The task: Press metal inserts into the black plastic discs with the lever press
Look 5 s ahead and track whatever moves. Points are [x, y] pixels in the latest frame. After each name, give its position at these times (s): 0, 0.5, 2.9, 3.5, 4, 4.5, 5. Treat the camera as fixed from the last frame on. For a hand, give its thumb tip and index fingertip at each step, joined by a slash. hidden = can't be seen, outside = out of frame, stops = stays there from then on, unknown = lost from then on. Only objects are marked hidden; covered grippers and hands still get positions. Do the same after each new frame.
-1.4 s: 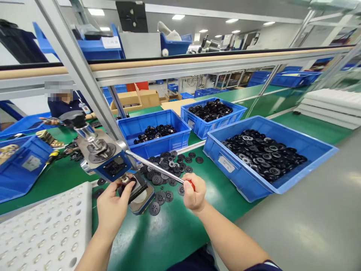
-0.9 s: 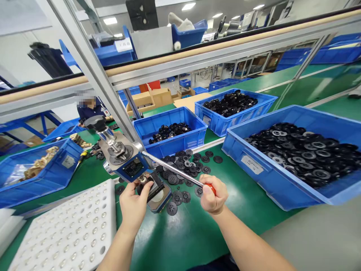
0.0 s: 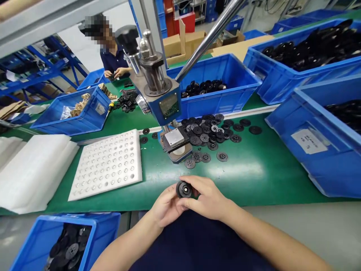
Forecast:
black disc assembly with metal insert: [184, 190] [186, 189] [178, 185] [170, 190] [174, 189] [203, 138] [204, 137]
left hand: [182, 186]/[185, 188] [183, 185]/[186, 194] [171, 184]/[176, 186] [171, 188]/[174, 193] [172, 190]/[177, 195] [173, 186]/[175, 185] [170, 186]/[175, 186]
right hand: [178, 201]/[178, 174] [185, 192]/[183, 177] [146, 53]/[163, 73] [169, 203]/[165, 181] [170, 202]/[171, 184] [198, 142]/[201, 138] [200, 133]/[201, 129]

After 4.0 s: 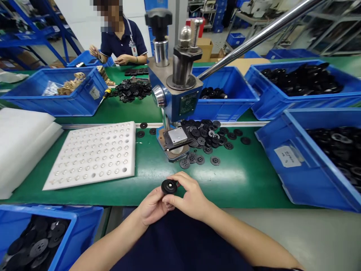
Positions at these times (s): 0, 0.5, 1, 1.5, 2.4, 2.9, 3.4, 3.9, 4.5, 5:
black disc assembly with metal insert: [169, 186] [205, 139] [204, 139] hidden hidden hidden hidden hidden hidden hidden
flat black plastic disc: [153, 131] [153, 131] [153, 131] [153, 131] [152, 133] [152, 135] [150, 145] [182, 185] stops
left hand: [167, 186]/[171, 192] [167, 183]/[169, 182] [165, 183]/[168, 183] [134, 170]/[136, 171] [151, 141]/[152, 134] [150, 138]/[152, 137] [153, 146]/[149, 147] [184, 183]/[185, 186] [181, 184]/[181, 184] [183, 188]/[178, 186]
right hand: [165, 198]/[168, 181] [199, 142]/[202, 139] [200, 134]/[201, 131] [200, 153]/[197, 150] [219, 161]/[214, 159] [225, 170]/[223, 167] [227, 170]/[226, 170] [180, 183]/[178, 182] [177, 186]/[176, 183] [179, 185]/[178, 188]

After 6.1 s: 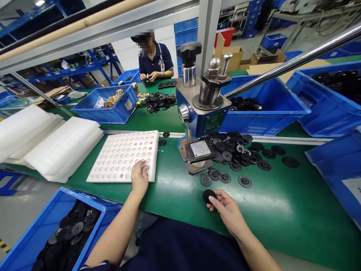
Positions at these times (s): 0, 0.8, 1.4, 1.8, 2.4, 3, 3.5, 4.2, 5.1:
flat black plastic disc: [209, 196] [209, 196] [204, 196] [203, 199] [192, 189] [192, 188] [190, 188] [191, 192] [192, 196]
black plastic disc with hub: hidden hidden hidden hidden hidden [243, 180] [208, 201] [209, 199] [193, 197]
cylindrical metal insert: [144, 165] [137, 163] [203, 202] [201, 198] [193, 188] [192, 187] [191, 187] [192, 192] [193, 196]
left hand: [144, 166]/[147, 166] [136, 164]/[136, 164] [207, 213]/[204, 203] [204, 206]/[202, 202] [195, 193]/[194, 190] [195, 195]/[194, 194] [194, 192]/[194, 193] [191, 196]/[193, 199] [192, 197]/[198, 198]
right hand: [209, 195]/[209, 196] [209, 196]/[209, 196] [206, 199]/[202, 189] [208, 202]/[200, 189] [232, 172]/[232, 160] [245, 167]/[241, 164] [205, 200]/[206, 193] [203, 200]/[208, 195] [192, 201]/[191, 192]

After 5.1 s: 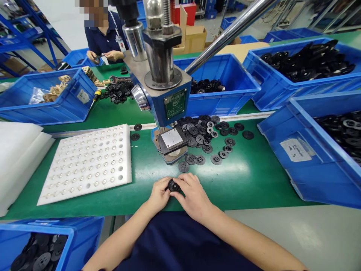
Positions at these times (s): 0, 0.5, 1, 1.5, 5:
press lever with red knob: [226, 38] [226, 38] [226, 38] [226, 38] [239, 131]
flat black plastic disc: [172, 185] [172, 185] [172, 182] [159, 161] [165, 135]
black plastic disc with hub: [174, 186] [173, 186] [174, 182] [161, 161] [166, 134]
cylindrical metal insert: [173, 186] [173, 186] [174, 182] [155, 162] [165, 135]
left hand: [173, 185]/[178, 185] [172, 185]/[178, 183] [175, 183]/[175, 185] [157, 171]/[156, 164] [176, 133]/[174, 132]
right hand: [172, 191]/[171, 182] [171, 189]/[170, 180] [171, 186]/[170, 175] [203, 167]/[199, 160] [277, 154]/[277, 134]

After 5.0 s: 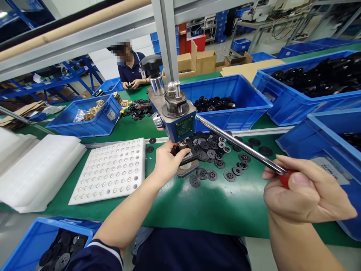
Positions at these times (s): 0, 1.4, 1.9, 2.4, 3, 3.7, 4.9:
press lever with red knob: [245, 148] [229, 148] [256, 53] stops
flat black plastic disc: [177, 149] [181, 148] [174, 184] [180, 204] [183, 204] [228, 108] hidden
black plastic disc with hub: [178, 148] [182, 147] [176, 184] [181, 204] [185, 204] [229, 108] hidden
cylindrical metal insert: [177, 149] hidden [174, 184] [181, 204] [185, 204] [228, 108] hidden
left hand: [187, 148]/[185, 146] [193, 148]/[186, 146] [170, 178]/[174, 179] [177, 198]/[184, 200] [178, 196]/[183, 205] [164, 231]/[165, 227] [138, 226]/[131, 216]
right hand: [288, 174]/[283, 153] [264, 166]/[254, 163] unknown

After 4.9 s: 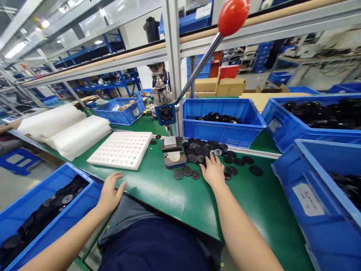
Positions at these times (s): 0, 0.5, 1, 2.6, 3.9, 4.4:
cylindrical metal insert: hidden hidden [130, 153] [159, 171] [171, 186] [171, 186]
flat black plastic disc: hidden [207, 164] [209, 166] [196, 175] hidden [176, 187]
left hand: [122, 184]/[121, 179] [136, 160]/[134, 153] [132, 154]/[132, 154] [162, 164]/[161, 166] [169, 193]/[181, 193] [173, 193]/[176, 193]
right hand: [199, 162]/[203, 155] [206, 165]/[207, 159] [205, 165]/[206, 158] [192, 175]/[197, 173] unknown

